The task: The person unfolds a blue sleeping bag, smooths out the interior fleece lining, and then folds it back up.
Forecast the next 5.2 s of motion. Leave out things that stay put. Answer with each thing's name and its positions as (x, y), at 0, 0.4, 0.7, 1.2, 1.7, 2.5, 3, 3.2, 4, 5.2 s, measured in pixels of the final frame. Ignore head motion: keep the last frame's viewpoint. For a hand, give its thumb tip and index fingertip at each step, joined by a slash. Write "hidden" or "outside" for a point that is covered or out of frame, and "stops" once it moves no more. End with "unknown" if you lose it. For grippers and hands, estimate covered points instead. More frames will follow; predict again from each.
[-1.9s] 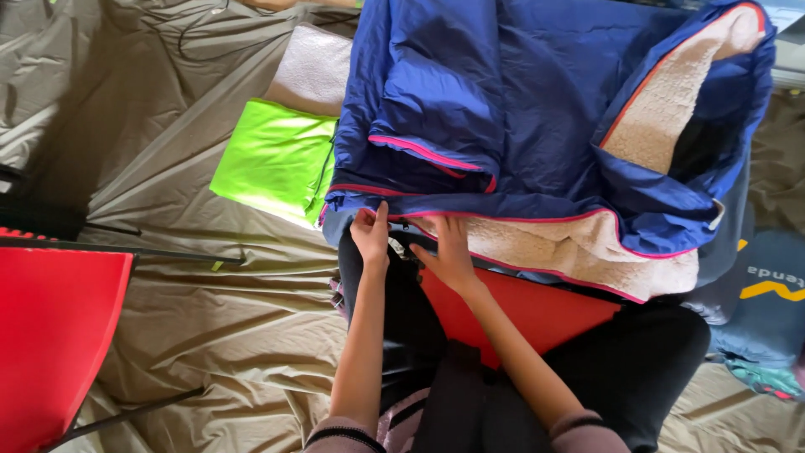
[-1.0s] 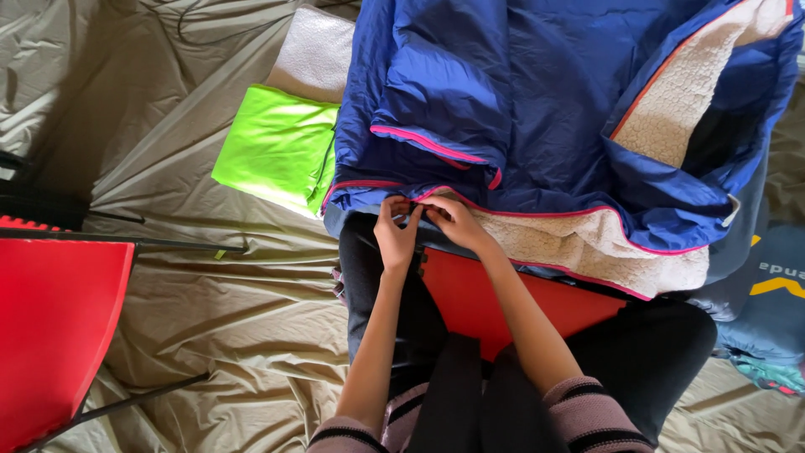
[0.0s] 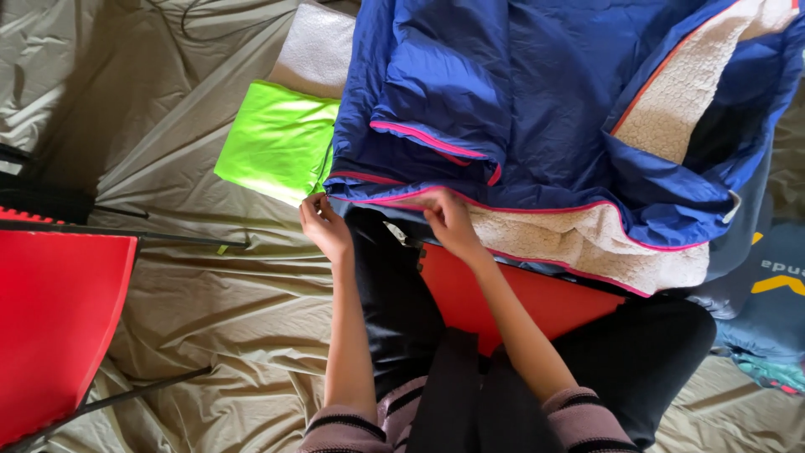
blue fleece-lined sleeping bag: (553, 123) (551, 121) (550, 123) (551, 114) (547, 112) (574, 117) (578, 126) (578, 126) (558, 126) (551, 122)
left hand: (320, 197)/(322, 196) (313, 202)/(316, 203) (309, 180)/(309, 181) (351, 195)/(326, 178) (339, 212)/(344, 190) (391, 197)/(388, 186) (410, 202)/(413, 206) (409, 202)/(412, 208) (396, 210)/(398, 190) (476, 219)/(475, 207)
right hand: (420, 211)/(427, 207) (442, 228)/(439, 224) (434, 247)/(435, 251) (445, 173)/(444, 164) (490, 157)/(485, 131) (482, 190)/(480, 182) (436, 198)/(444, 191) (447, 191)/(451, 191) (484, 195)/(487, 199) (511, 209)/(516, 214)

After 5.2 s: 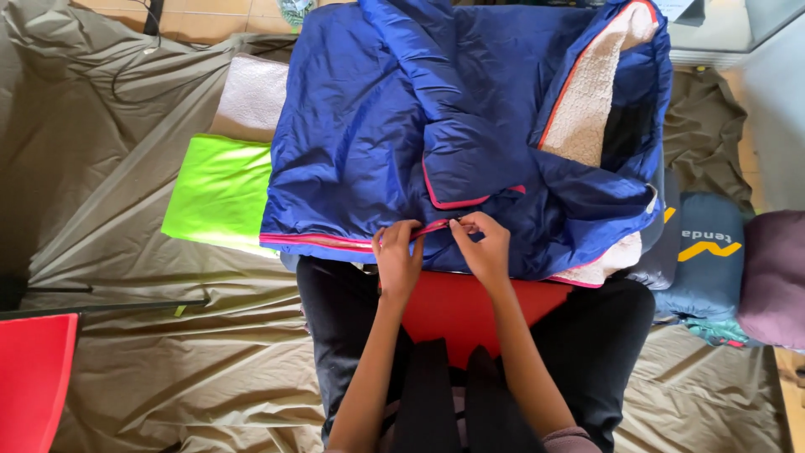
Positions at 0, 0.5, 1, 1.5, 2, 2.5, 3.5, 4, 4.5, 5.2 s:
left hand: (423, 236)/(420, 225) (369, 225)/(370, 219) (376, 235)/(373, 229) (353, 232)/(353, 223) (433, 256)/(440, 229) (426, 244)/(435, 229) (451, 247)/(460, 220) (496, 233)/(487, 233) (437, 217)/(430, 218) (474, 253)/(476, 249)
right hand: (451, 221)/(456, 226) (494, 213)/(498, 216) (446, 214)/(448, 200) (587, 205)/(590, 218) (448, 242)/(460, 231) (458, 246)/(455, 233) (515, 234)/(520, 226) (516, 236)/(514, 236) (547, 233)/(554, 235) (503, 241)/(516, 239)

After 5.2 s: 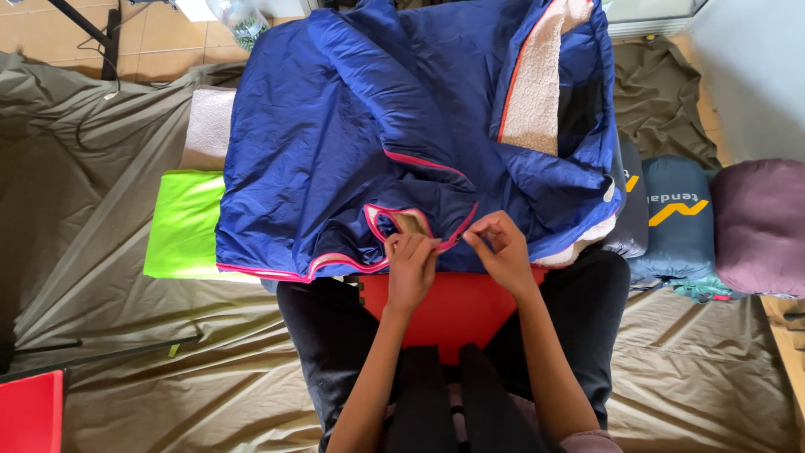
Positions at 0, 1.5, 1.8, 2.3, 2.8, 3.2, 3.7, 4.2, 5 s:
left hand: (440, 249)/(441, 245) (328, 254)/(327, 245) (325, 256)/(325, 245) (326, 256)/(326, 245) (324, 258)/(322, 243) (319, 239)/(318, 235) (323, 228)/(321, 231) (295, 215)/(293, 218) (399, 225)/(406, 218)
right hand: (465, 234)/(477, 230) (449, 204)/(463, 208) (448, 188)/(448, 190) (490, 152)/(508, 116) (583, 168)/(596, 168) (423, 260)/(429, 253) (426, 244)/(423, 250) (469, 189)/(470, 189) (474, 199)/(475, 200)

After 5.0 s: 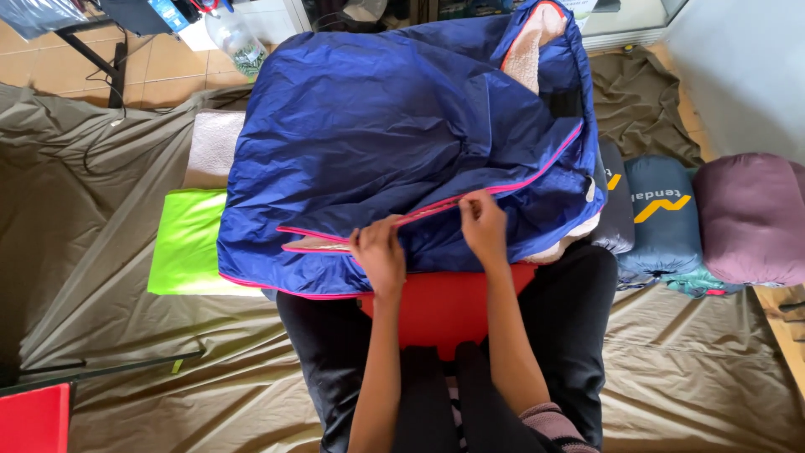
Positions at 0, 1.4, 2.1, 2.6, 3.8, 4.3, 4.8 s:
left hand: (394, 225)/(400, 218) (399, 212)/(400, 205) (427, 207)/(427, 192) (405, 200)/(404, 189) (224, 267)/(196, 257) (280, 221)/(278, 220) (267, 265)/(259, 281)
right hand: (463, 198)/(465, 200) (529, 194)/(528, 194) (492, 197)/(492, 195) (530, 191)/(530, 190) (501, 228)/(506, 221) (501, 228)/(506, 222) (531, 222)/(537, 215)

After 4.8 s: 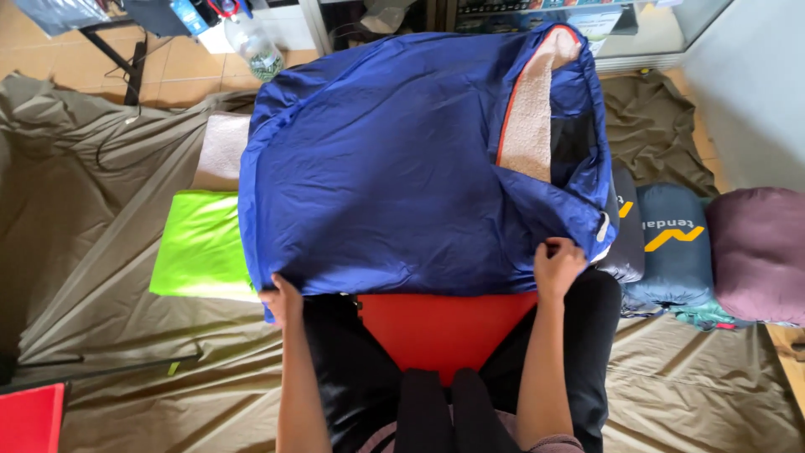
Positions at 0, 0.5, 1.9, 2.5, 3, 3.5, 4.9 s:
blue fleece-lined sleeping bag: (425, 170) (428, 168) (444, 155) (435, 149) (437, 160) (433, 168) (434, 25)
left hand: (273, 275)/(264, 291) (330, 249)/(319, 237) (409, 219)/(403, 205) (267, 95)/(248, 71) (312, 149)/(302, 130) (256, 251)/(262, 269) (151, 101)/(138, 88)
right hand: (543, 248)/(549, 242) (567, 218)/(588, 211) (608, 135)/(619, 121) (570, 112)/(582, 95) (569, 120)/(581, 105) (608, 216)/(614, 224) outside

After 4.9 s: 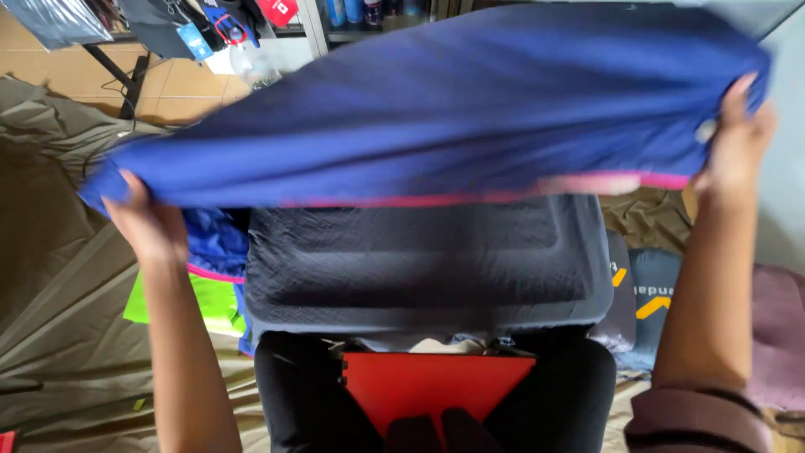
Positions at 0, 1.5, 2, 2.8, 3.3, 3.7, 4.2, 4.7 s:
blue fleece-lined sleeping bag: (434, 126) (429, 227) (427, 226) (428, 230) (422, 234) (422, 229) (420, 224) (421, 205)
left hand: (128, 172)/(115, 157) (370, 299)/(367, 280) (315, 303)/(309, 287) (331, 308)/(315, 291) (478, 328)/(459, 292) (402, 343)/(405, 327) (235, 340)/(219, 326) (205, 193)/(201, 195)
right hand: (750, 73)/(727, 59) (468, 298)/(468, 278) (604, 316)/(645, 321) (601, 301)/(617, 303) (509, 229)/(519, 225) (644, 256)/(651, 259) (649, 250)/(659, 263) (588, 127)/(593, 130)

